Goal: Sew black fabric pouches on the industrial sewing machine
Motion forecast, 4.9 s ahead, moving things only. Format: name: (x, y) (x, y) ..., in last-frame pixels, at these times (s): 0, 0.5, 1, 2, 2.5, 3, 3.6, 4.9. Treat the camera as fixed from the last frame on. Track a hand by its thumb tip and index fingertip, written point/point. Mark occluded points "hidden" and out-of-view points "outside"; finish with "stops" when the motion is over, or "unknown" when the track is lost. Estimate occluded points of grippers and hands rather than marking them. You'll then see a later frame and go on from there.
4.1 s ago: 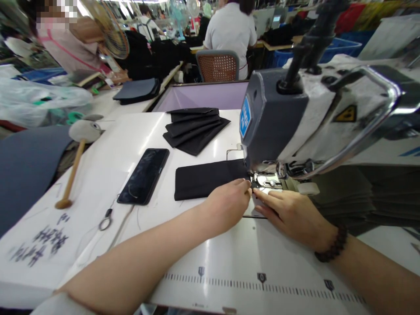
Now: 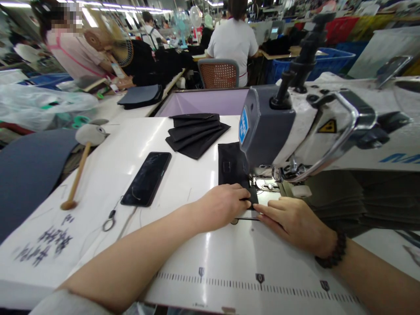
black fabric pouch: (235, 175) (234, 166) (232, 159) (210, 187) (213, 198) (214, 195) (214, 184) (212, 174)
left hand: (246, 211)/(249, 208) (245, 198)/(245, 199) (245, 190)/(244, 191) (237, 216)/(237, 217) (241, 221)/(240, 225) (240, 222)/(238, 226) (237, 207)/(242, 202) (237, 191)/(243, 185)
right hand: (260, 216)/(256, 211) (256, 208)/(251, 198) (255, 205)/(251, 195) (259, 206)/(253, 193) (260, 216)/(255, 209) (260, 223)/(258, 220) (258, 209)/(255, 203) (259, 208)/(255, 201)

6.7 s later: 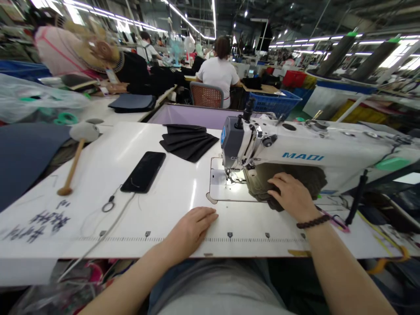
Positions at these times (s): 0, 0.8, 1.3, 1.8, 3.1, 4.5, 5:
black pouch with olive inner side: hidden (288, 177) (286, 184) (262, 238) (220, 222) (214, 214) (215, 215)
left hand: (209, 224)/(220, 217) (210, 225)/(218, 217) (248, 226)/(262, 214) (235, 233)/(242, 236) (187, 219)/(194, 218) (179, 222)/(184, 209) (179, 220)/(184, 209)
right hand: (272, 188)/(270, 183) (277, 184)/(276, 185) (294, 209)/(289, 209) (289, 259)/(277, 257) (255, 227)/(245, 225) (239, 215)/(239, 210) (239, 215)/(242, 212)

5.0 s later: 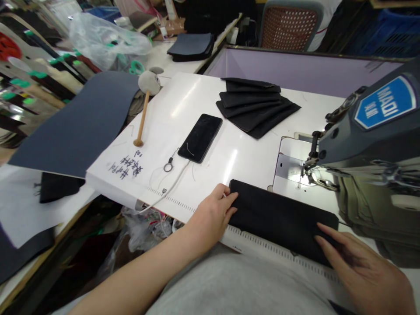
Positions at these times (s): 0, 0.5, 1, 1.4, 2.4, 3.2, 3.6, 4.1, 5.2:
black pouch with olive inner side: (281, 220) (281, 219) (280, 219) (275, 215) (275, 216) (278, 217) (276, 213) (275, 214) (291, 166)
left hand: (232, 207)/(239, 195) (233, 207)/(239, 195) (233, 206)/(239, 194) (237, 202)/(241, 194) (238, 202)/(240, 194) (268, 219)/(264, 202) (280, 228)/(281, 202) (266, 223)/(261, 187) (299, 190)/(301, 171)
right hand: (326, 243)/(321, 230) (325, 241)/(319, 229) (324, 240)/(317, 229) (326, 235)/(315, 225) (326, 234)/(315, 224) (323, 233)/(298, 213) (286, 231)/(287, 211) (285, 231)/(286, 208) (318, 205)/(303, 200)

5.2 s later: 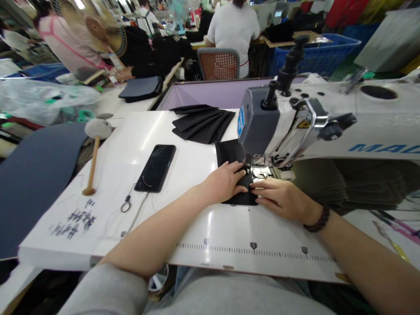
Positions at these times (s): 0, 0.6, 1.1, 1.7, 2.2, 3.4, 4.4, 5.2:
black pouch with olive inner side: (235, 171) (236, 164) (235, 161) (235, 161) (234, 160) (231, 151) (226, 151) (216, 188)
left hand: (247, 189)/(245, 173) (245, 185)/(246, 173) (245, 183)/(246, 171) (245, 185)/(246, 181) (245, 190)/(247, 188) (245, 180)/(247, 178) (242, 180)/(241, 177) (247, 210)/(248, 208)
right hand: (258, 197)/(251, 196) (255, 196)/(251, 187) (255, 196)/(250, 185) (254, 196)/(250, 188) (255, 197)/(251, 192) (255, 190)/(251, 183) (254, 190)/(250, 182) (254, 210)/(256, 209)

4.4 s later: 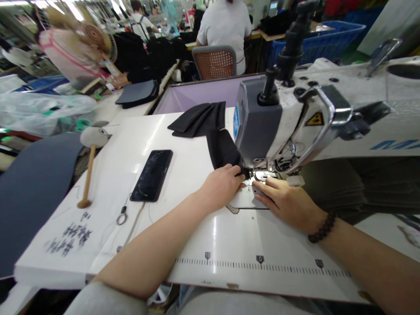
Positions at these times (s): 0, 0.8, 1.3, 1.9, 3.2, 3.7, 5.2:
black pouch with olive inner side: (225, 153) (216, 194) (215, 185) (213, 169) (216, 180) (236, 193) (236, 168)
left hand: (244, 184)/(242, 180) (251, 219)/(252, 216) (247, 208)/(251, 204) (244, 188)/(247, 187) (199, 176)/(211, 143) (245, 215)/(247, 199) (249, 188)/(247, 175)
right hand: (257, 195)/(253, 186) (259, 220)/(262, 217) (258, 211)/(258, 207) (255, 197)/(252, 187) (258, 198)/(253, 189) (259, 203)/(253, 195) (257, 194)/(252, 189)

